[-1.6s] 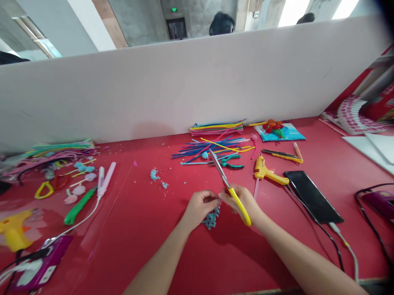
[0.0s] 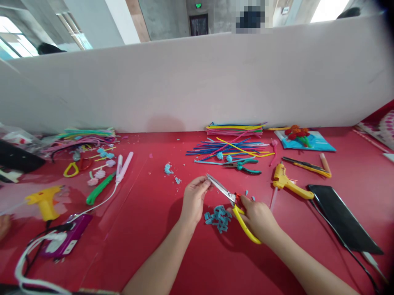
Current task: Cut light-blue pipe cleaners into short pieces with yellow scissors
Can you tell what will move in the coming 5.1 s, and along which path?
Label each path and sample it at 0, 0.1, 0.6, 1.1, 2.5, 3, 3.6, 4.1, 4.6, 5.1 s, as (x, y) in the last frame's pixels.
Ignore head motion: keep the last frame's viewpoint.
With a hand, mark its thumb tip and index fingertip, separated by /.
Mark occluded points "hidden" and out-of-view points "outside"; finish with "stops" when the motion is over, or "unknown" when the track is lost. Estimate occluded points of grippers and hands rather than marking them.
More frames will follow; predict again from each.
yellow-handled scissors: (235, 202) (235, 202) (238, 199) (248, 193) (249, 185) (244, 195) (240, 198) (234, 201) stops
short light-blue pipe cleaner piece: (207, 179) (207, 179) (213, 180) (238, 202) hidden hidden hidden hidden hidden hidden
short light-blue pipe cleaner piece: hidden hidden hidden hidden hidden (235, 202) (222, 187) (209, 178) stops
left hand: (209, 182)/(210, 180) (209, 182)/(210, 179) (214, 185)/(215, 183) (236, 204)/(238, 206) (229, 209)/(232, 210) (235, 203)/(232, 200) (224, 191)/(225, 191) (210, 182)/(210, 181) stops
right hand: (233, 208)/(242, 210) (233, 208)/(242, 210) (235, 204)/(243, 207) (242, 200)/(243, 202) (250, 194)/(256, 196) (239, 203)/(239, 205) (237, 206)/(244, 204) (234, 207)/(242, 207) (233, 207)/(243, 207) (234, 208)/(244, 210)

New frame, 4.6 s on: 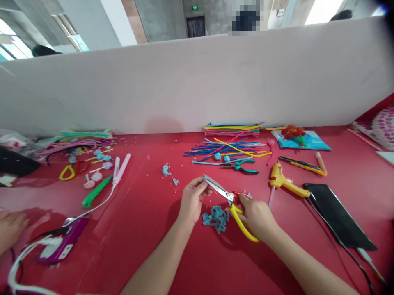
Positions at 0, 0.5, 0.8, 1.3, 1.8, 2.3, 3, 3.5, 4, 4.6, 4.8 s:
yellow-handled scissors: (232, 201) (233, 201) (233, 201) (246, 190) (242, 194) (233, 200) (232, 201) (232, 201) (232, 202) (234, 199) (245, 190)
short light-blue pipe cleaner piece: (205, 179) (205, 178) (205, 179) (231, 199) (234, 203) (205, 178) (204, 178) (204, 178) (205, 178) (211, 181) (230, 194)
left hand: (207, 183)/(208, 183) (207, 183)/(208, 183) (206, 183)/(208, 182) (231, 201)/(232, 205) (237, 209)/(236, 208) (208, 183)/(209, 182) (206, 184)/(207, 182) (206, 183)/(207, 182) (206, 183)/(207, 181) (212, 186)/(212, 184) (230, 197)/(231, 200)
right hand: (231, 208)/(240, 207) (232, 208)/(242, 210) (233, 208)/(243, 210) (235, 198)/(236, 205) (234, 203)/(237, 205) (234, 208)/(240, 205) (231, 208)/(239, 207) (231, 208)/(240, 208) (231, 208)/(240, 209) (232, 205)/(241, 209) (236, 196)/(236, 201)

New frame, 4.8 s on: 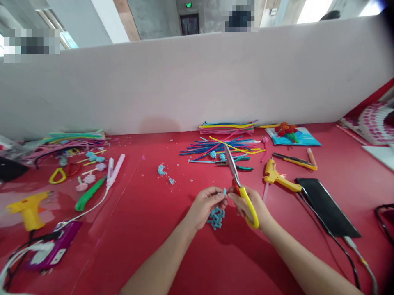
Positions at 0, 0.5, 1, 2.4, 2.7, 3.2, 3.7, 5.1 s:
yellow-handled scissors: (239, 187) (239, 188) (235, 194) (227, 199) (228, 198) (240, 187) (233, 194) (228, 200)
short light-blue pipe cleaner piece: (225, 192) (230, 197) (215, 186) (198, 178) (202, 179) (229, 199) (214, 184) (200, 177)
left hand: (224, 195)/(226, 197) (229, 201)/(229, 201) (217, 189)/(216, 188) (201, 182)/(202, 181) (203, 183)/(204, 182) (228, 200)/(230, 202) (215, 188)/(215, 187) (200, 181)/(201, 180)
right hand: (231, 194)/(231, 198) (231, 197)/(233, 200) (230, 201)/(238, 203) (228, 206)/(235, 207) (226, 204)/(235, 205) (230, 195)/(231, 199) (229, 203)/(238, 203) (228, 206)/(235, 206)

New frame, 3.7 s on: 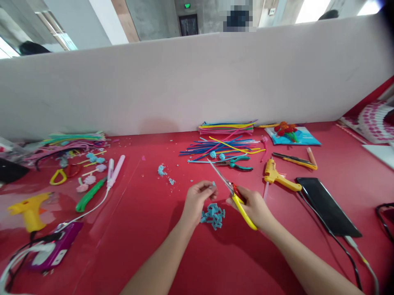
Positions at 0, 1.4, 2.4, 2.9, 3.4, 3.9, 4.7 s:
yellow-handled scissors: (233, 194) (228, 199) (240, 184) (242, 186) (243, 185) (246, 182) hidden
short light-blue pipe cleaner piece: (214, 184) (199, 177) (228, 199) (229, 198) (229, 198) (225, 195) hidden
left hand: (215, 188)/(215, 187) (200, 181)/(201, 180) (229, 201)/(229, 203) (231, 203)/(232, 207) (211, 192)/(215, 193) (226, 199)/(225, 199) (206, 185)/(209, 184)
right hand: (229, 202)/(238, 203) (228, 206)/(235, 205) (230, 196)/(230, 197) (230, 196)/(232, 200) (232, 194)/(234, 197) (235, 191)/(242, 200) unknown

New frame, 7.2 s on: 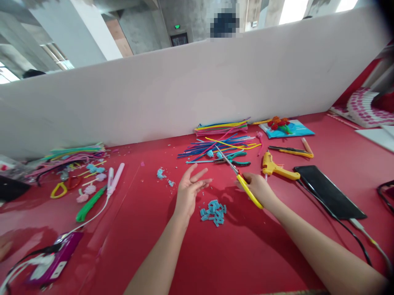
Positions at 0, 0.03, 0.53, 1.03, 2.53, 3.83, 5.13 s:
yellow-handled scissors: (238, 175) (238, 175) (234, 182) (233, 185) (245, 173) (233, 183) (230, 195)
left hand: (203, 182)/(198, 166) (204, 182)/(197, 165) (233, 200)/(213, 169) (233, 203)/(213, 170) (218, 182)/(212, 162) (213, 200)/(216, 200) (222, 199)/(224, 200)
right hand: (236, 183)/(243, 187) (236, 183)/(243, 187) (229, 192)/(229, 193) (233, 196)/(235, 195) (237, 185)/(239, 187) (235, 192)/(241, 193) (229, 201)/(235, 202)

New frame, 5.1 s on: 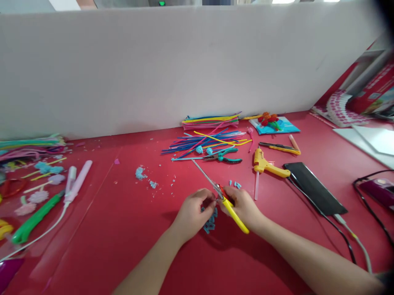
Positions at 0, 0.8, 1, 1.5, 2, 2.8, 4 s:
yellow-handled scissors: (222, 197) (221, 193) (224, 184) (227, 195) (233, 199) (238, 192) (235, 200)
short light-blue pipe cleaner piece: hidden (210, 195) (202, 184) (199, 181) (201, 182) (226, 203) (203, 173)
left hand: (213, 203)/(216, 204) (208, 195)/(210, 197) (202, 186)/(203, 187) (200, 184)/(201, 185) (203, 186)/(205, 188) (226, 205)/(225, 208) (204, 178)/(205, 180)
right hand: (221, 205)/(228, 205) (218, 200)/(227, 202) (221, 196)/(230, 198) (228, 200)/(233, 193) (230, 202)/(235, 202) (232, 201)/(234, 204) (236, 206)/(242, 202)

